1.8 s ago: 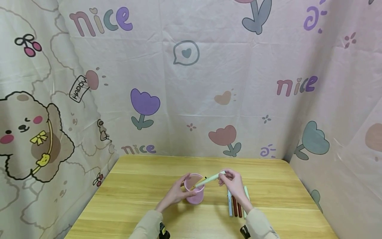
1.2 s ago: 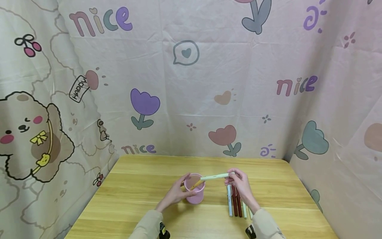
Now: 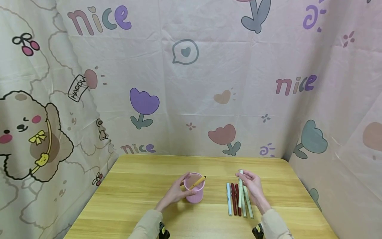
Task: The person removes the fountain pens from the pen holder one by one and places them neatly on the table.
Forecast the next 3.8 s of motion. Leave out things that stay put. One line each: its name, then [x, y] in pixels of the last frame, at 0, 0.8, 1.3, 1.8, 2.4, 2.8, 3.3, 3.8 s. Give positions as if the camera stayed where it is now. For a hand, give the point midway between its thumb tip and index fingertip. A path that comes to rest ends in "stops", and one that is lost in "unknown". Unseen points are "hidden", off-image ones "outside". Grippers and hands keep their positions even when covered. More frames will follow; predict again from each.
pale green fountain pen: [241, 189] [248, 190] [252, 193] [254, 196] [254, 200] stops
right hand: [237, 174] [244, 176] [247, 179] [249, 183] [248, 187] stops

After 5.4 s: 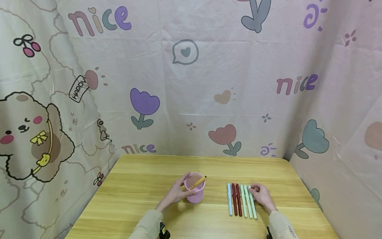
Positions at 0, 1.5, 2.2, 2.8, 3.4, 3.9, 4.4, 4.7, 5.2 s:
right hand: [248, 190] [249, 189] [244, 181] [227, 180] [207, 179] [201, 180] [199, 181] [199, 182] [204, 179]

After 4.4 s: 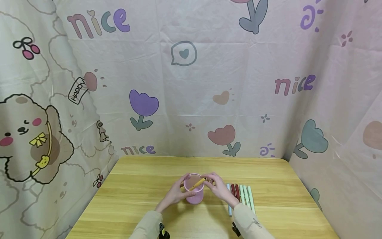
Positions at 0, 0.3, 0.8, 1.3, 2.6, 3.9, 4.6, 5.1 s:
yellow fountain pen: [198, 184] [199, 185] [200, 183] [203, 179] [234, 183] [250, 186] [256, 191] [258, 196]
right hand: [198, 182] [199, 183] [203, 179] [208, 176] [233, 168] [244, 176] [250, 182] [253, 186]

